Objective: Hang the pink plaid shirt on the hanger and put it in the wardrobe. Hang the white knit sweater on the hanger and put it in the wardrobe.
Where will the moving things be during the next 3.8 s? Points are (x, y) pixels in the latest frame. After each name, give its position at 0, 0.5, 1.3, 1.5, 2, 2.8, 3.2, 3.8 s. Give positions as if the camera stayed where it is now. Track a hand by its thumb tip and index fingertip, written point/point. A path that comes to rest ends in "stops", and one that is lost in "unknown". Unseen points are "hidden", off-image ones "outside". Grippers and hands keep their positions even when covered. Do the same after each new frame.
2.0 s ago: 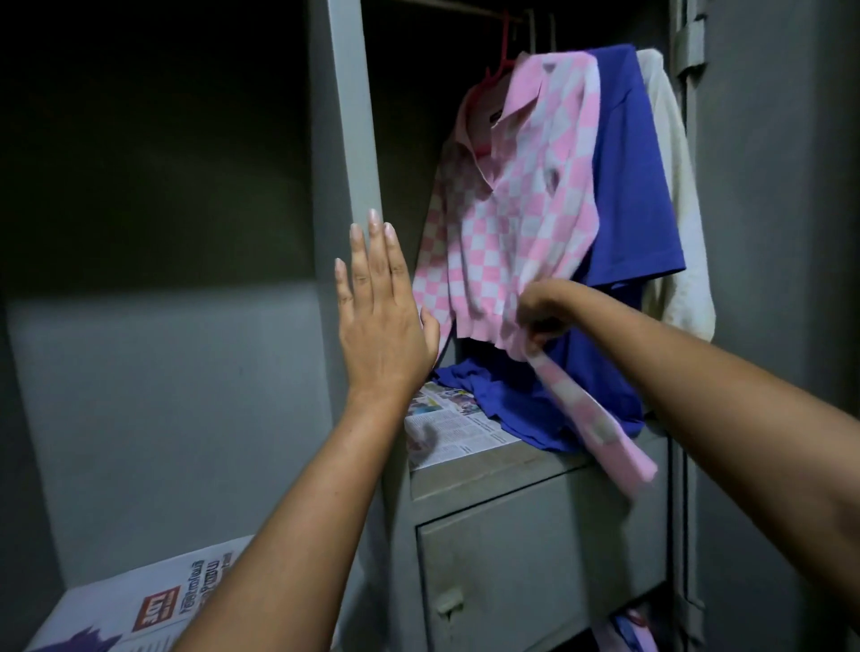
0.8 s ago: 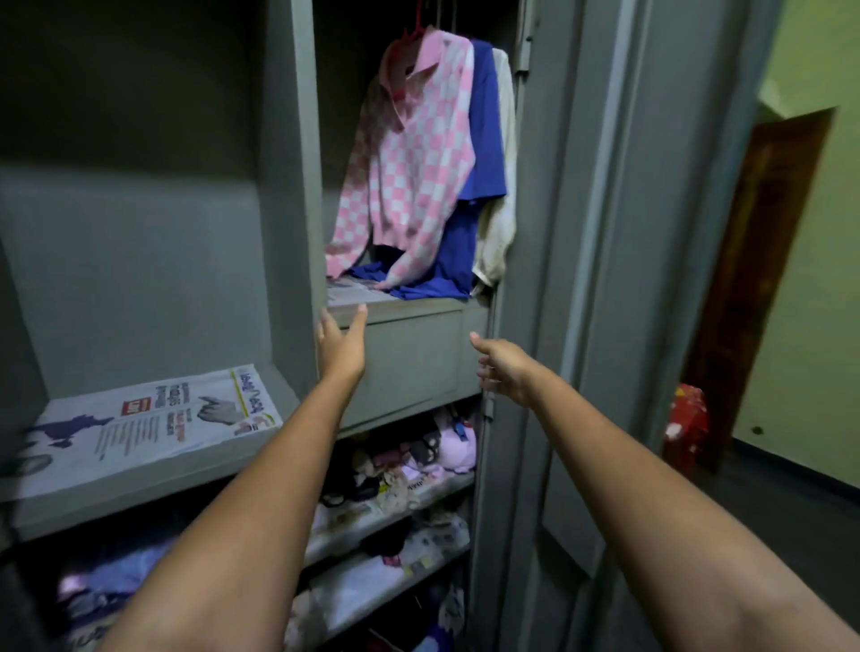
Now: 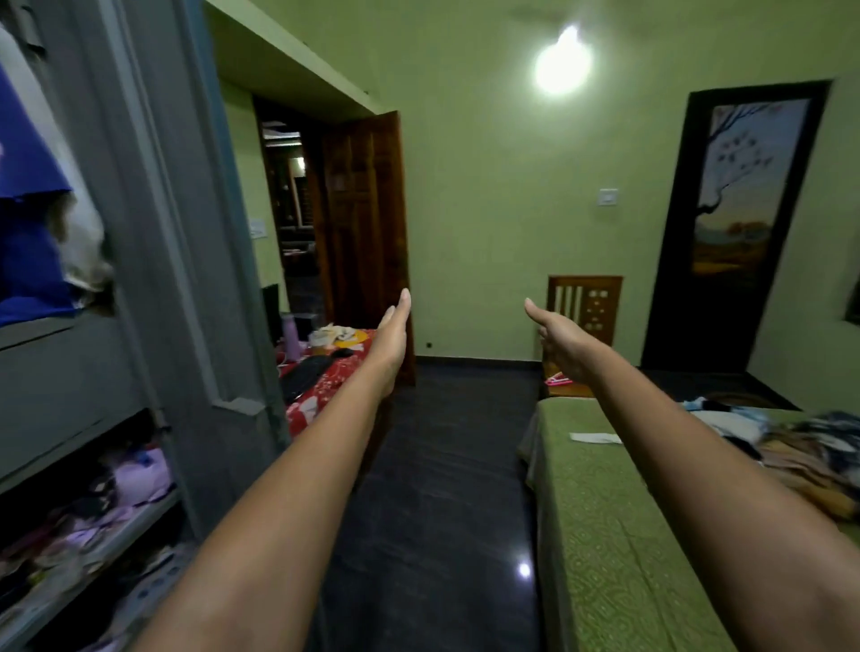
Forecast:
cream knit short-sleeve top: (728, 426) (728, 426) (728, 426) (728, 426) (728, 426) (728, 426) (728, 426) (689, 424)
left hand: (410, 286)/(401, 305) (429, 259)/(423, 264) (470, 231)/(464, 231) (491, 234)/(487, 234) (585, 223)/(590, 223) (667, 269)/(675, 273) (669, 354)/(671, 359) (659, 416)/(654, 420)
right hand: (522, 301)/(530, 311) (505, 264)/(516, 272) (520, 237)/(528, 239) (537, 240)/(546, 242) (629, 235)/(650, 239) (690, 292)/(701, 306) (684, 378)/(685, 375) (675, 438)/(687, 451)

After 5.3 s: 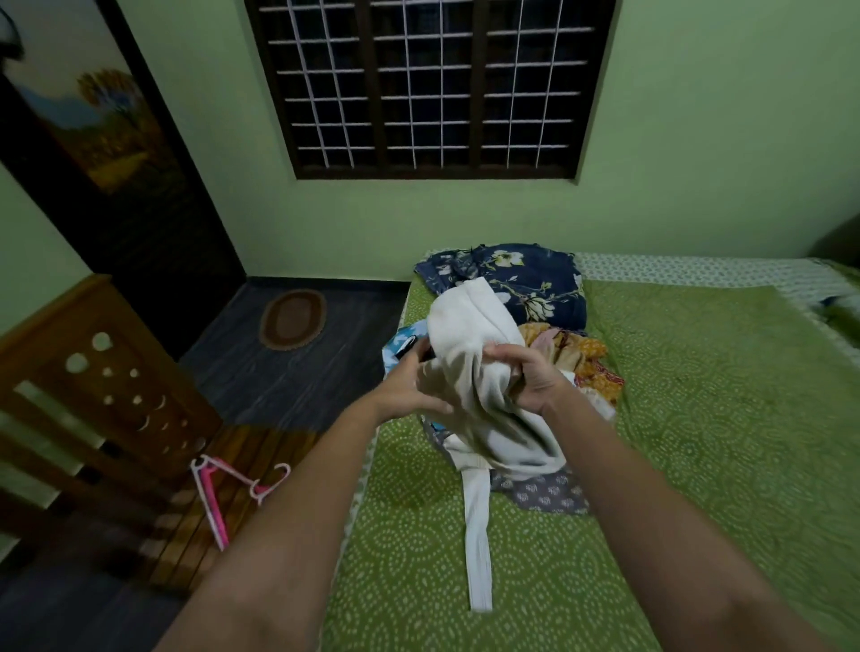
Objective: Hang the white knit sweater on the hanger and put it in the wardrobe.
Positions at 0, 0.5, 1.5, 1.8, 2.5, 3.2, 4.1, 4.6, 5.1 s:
cream knit short-sleeve top: (481, 383) (491, 461) (484, 514) (488, 466) (482, 502) (482, 502) (482, 502) (482, 543) (485, 530)
white plastic hanger: (231, 491) (231, 491) (231, 491) (231, 491) (231, 491) (236, 506) (386, 439) (539, 444) (506, 421)
left hand: (452, 409)/(430, 339) (456, 421)/(461, 420) (353, 484)/(348, 490) (416, 324)/(416, 326) (308, 405)/(287, 419) (210, 514)/(209, 511) (372, 445)/(373, 443) (476, 430)/(460, 427) (463, 422)/(460, 401)
right hand: (481, 358)/(479, 356) (586, 433)/(574, 396) (617, 525)/(626, 507) (610, 338)/(606, 359) (420, 389)/(444, 379) (280, 463)/(293, 461) (422, 427)/(419, 431) (564, 435)/(557, 441) (514, 406)/(517, 419)

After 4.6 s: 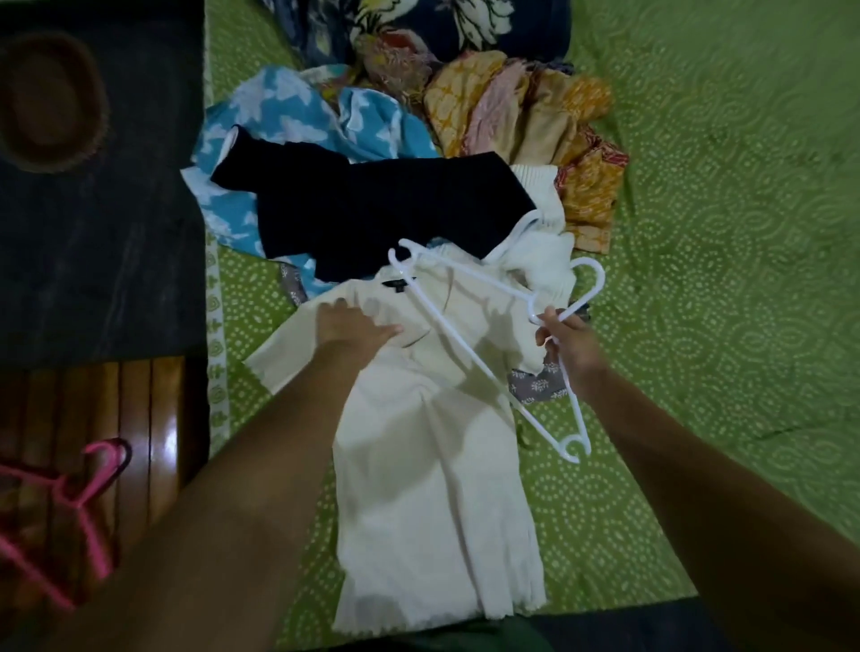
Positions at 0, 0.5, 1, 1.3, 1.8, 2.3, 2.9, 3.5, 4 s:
cream knit short-sleeve top: (427, 437) (432, 440) (442, 462) (448, 495) outside outside hidden hidden hidden
white plastic hanger: (504, 336) (446, 325) (443, 331) (477, 311) hidden hidden hidden hidden hidden
left hand: (390, 323)/(364, 312) (359, 335)/(346, 286) (364, 322)/(355, 295) (412, 364)/(407, 353) unknown
right hand: (545, 309)/(534, 325) (455, 289)/(463, 317) (425, 294)/(436, 313) (434, 385)/(459, 364) outside unknown

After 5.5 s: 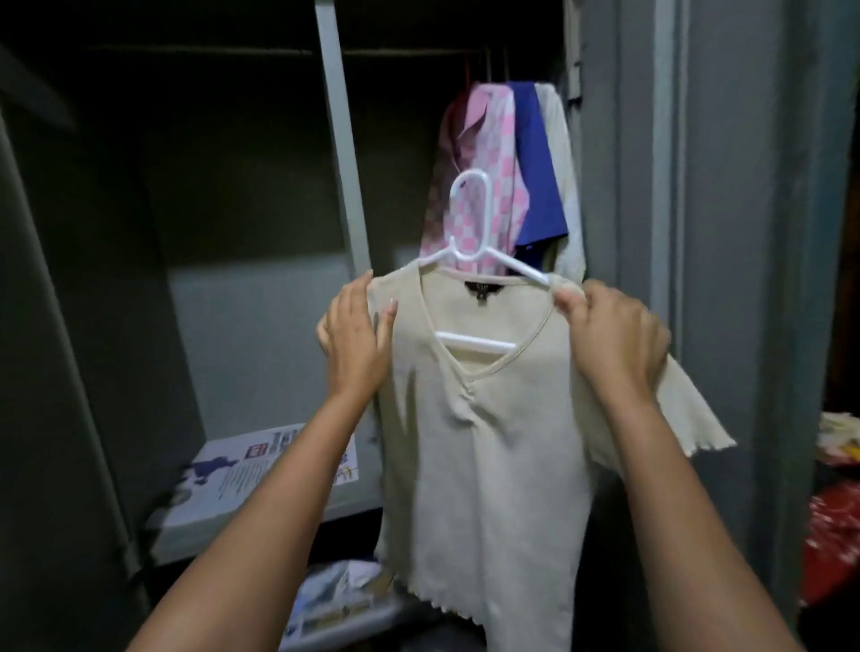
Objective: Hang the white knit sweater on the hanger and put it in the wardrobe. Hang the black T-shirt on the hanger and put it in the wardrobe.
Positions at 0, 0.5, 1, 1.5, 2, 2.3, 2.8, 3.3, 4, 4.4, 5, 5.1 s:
cream knit short-sleeve top: (490, 450) (487, 275) (469, 232) (473, 242) (450, 226) (433, 226) (433, 226) (433, 226) hidden hidden hidden hidden
white plastic hanger: (481, 276) (465, 94) (443, 86) (438, 108) (435, 100) (435, 100) (435, 100) hidden hidden hidden hidden hidden
left hand: (388, 298)/(370, 273) (386, 209)/(357, 172) (389, 175)/(351, 129) (388, 181)/(352, 135) (376, 274)/(341, 240) (353, 348)/(345, 347) (479, 391)/(480, 385) outside outside outside outside outside
right hand: (569, 270)/(585, 291) (528, 76)/(532, 82) (481, 79)/(480, 81) (463, 101)/(472, 83) (436, 329)/(458, 325) (441, 357)/(454, 359) (627, 438)/(628, 451) unknown

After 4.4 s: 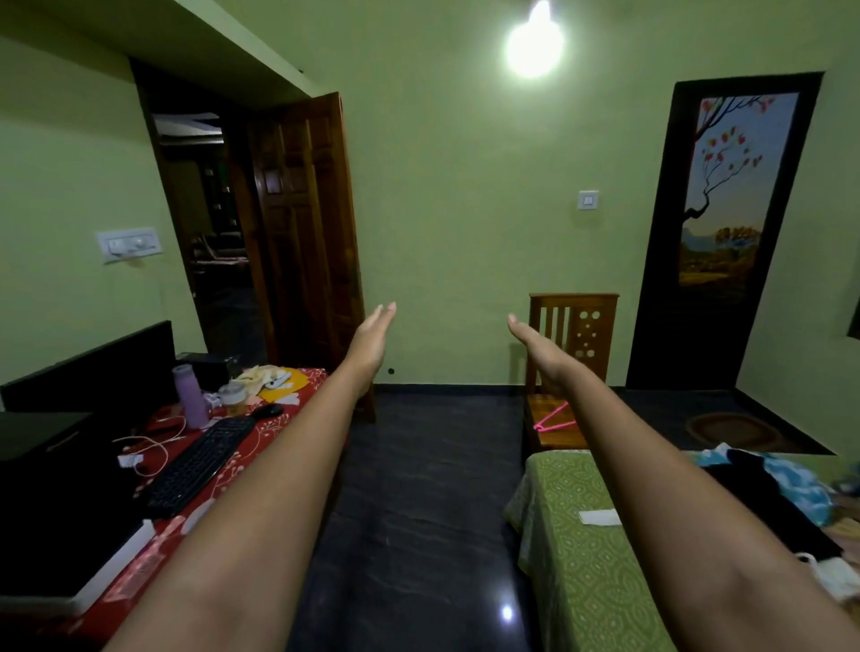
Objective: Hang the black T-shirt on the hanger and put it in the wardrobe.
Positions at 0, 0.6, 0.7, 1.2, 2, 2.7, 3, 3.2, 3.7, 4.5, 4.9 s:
black T-shirt with white trim: (766, 500) (766, 500) (766, 500) (766, 500) (766, 500) (766, 500) (760, 508) (760, 502) (764, 400) (664, 414) (647, 435)
left hand: (394, 302)/(382, 303) (426, 253)/(422, 251) (434, 249)/(431, 248) (542, 228)/(545, 228) (699, 269)/(710, 270) (729, 457)/(728, 467) (713, 493)/(713, 501) (712, 486)/(713, 493) (749, 396)/(742, 403) (686, 318)/(699, 310) (609, 336)/(615, 339)
right hand: (506, 314)/(511, 321) (508, 246)/(513, 251) (514, 242)/(520, 246) (617, 236)/(638, 247) (768, 299)/(801, 322) (771, 511)/(771, 517) (764, 538)/(785, 544) (785, 520)/(793, 527) (794, 346)/(789, 349) (690, 364)/(699, 363) (640, 419)/(648, 425)

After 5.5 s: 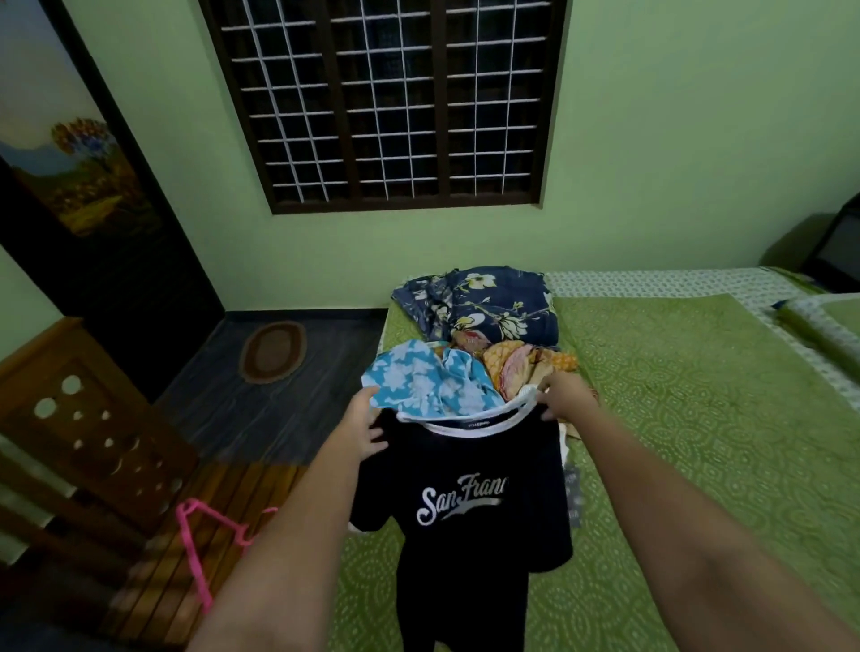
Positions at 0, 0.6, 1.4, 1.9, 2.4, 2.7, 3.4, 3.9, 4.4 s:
black T-shirt with white trim: (464, 524) (469, 539) (469, 539) (469, 539) (471, 556) (469, 555) (469, 550) (476, 518) (477, 446)
pink plastic hanger: (215, 544) (215, 544) (221, 553) (270, 512) (489, 463) (504, 472) (514, 477) (498, 448) (526, 385)
left hand: (384, 380)/(378, 400) (297, 454)/(297, 468) (196, 568)/(197, 568) (266, 525)/(262, 532) (454, 499)/(457, 481) (466, 486)/(458, 479) (425, 479)/(420, 474) (470, 447)/(465, 432) (496, 375)/(488, 375)
right hand: (539, 397)/(540, 395) (409, 429)/(417, 438) (276, 514)/(289, 514) (309, 482)/(305, 488) (515, 458)/(511, 462) (528, 462)/(522, 469) (530, 460)/(529, 468) (481, 425)/(483, 438) (508, 386)/(523, 390)

